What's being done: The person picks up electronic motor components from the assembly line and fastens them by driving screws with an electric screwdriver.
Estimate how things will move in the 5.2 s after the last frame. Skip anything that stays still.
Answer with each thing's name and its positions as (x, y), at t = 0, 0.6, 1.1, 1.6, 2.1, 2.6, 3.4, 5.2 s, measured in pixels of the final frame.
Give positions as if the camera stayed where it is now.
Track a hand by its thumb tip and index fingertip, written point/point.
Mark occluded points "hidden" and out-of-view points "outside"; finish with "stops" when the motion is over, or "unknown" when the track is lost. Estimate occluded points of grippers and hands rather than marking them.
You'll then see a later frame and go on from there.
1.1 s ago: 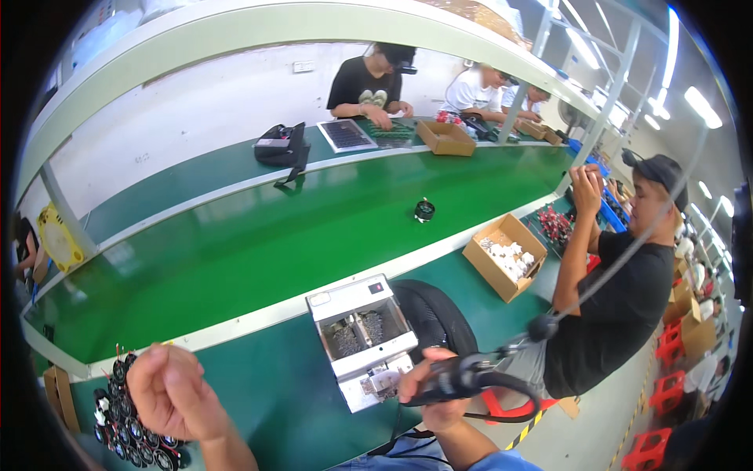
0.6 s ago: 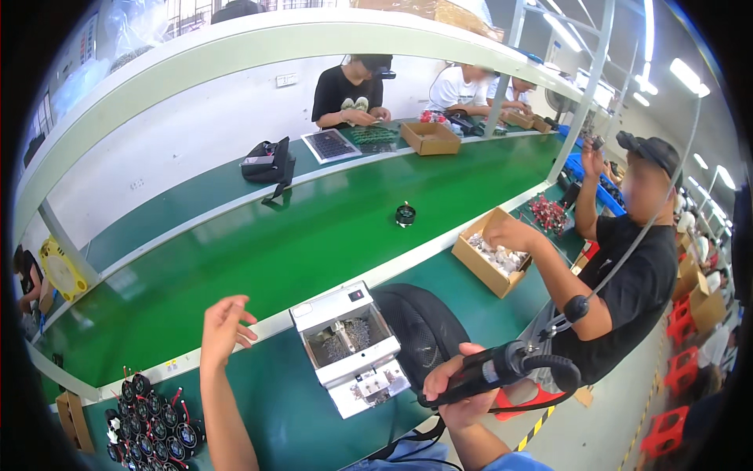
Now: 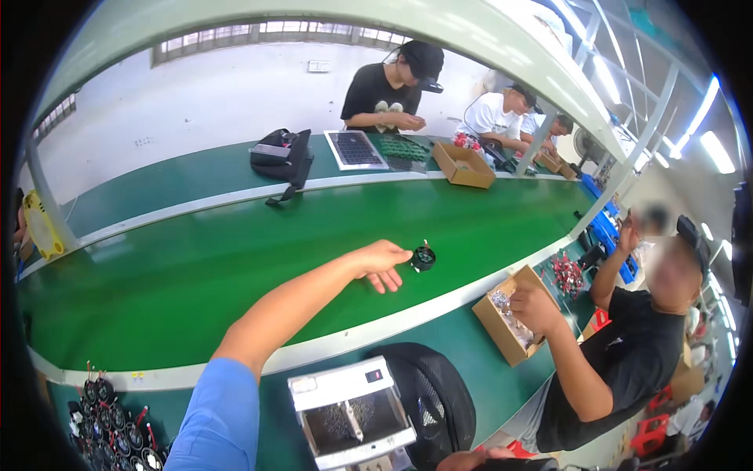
round black motor component with red wire: (424, 257) (395, 249) (253, 468) outside outside outside outside outside
black electric screwdriver: (518, 465) (524, 457) (483, 470) outside outside outside outside outside
left hand: (411, 253)/(404, 257) (399, 248)/(399, 246) (264, 452)/(261, 397) outside/(277, 452) outside/(303, 459) outside outside outside/(317, 469)
right hand: outside/(494, 446) outside/(507, 429) outside/(475, 439) outside/(470, 457) outside/(462, 439) outside outside outside/(439, 432)

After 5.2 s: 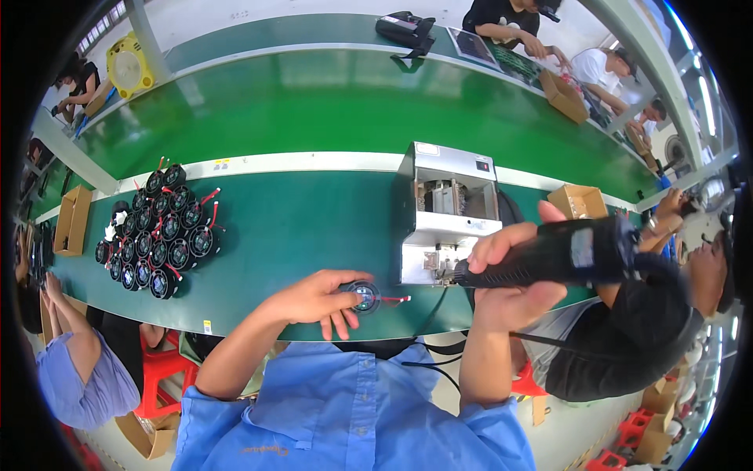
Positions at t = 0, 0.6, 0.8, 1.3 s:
round black motor component with red wire: (361, 297) (395, 324) stops
black electric screwdriver: (551, 254) (521, 353) stops
left hand: (361, 298)/(371, 286) (394, 326)/(406, 310) stops
right hand: (576, 286)/(536, 202) (549, 409)/(544, 288) (547, 412)/(543, 292) (548, 404)/(543, 285)

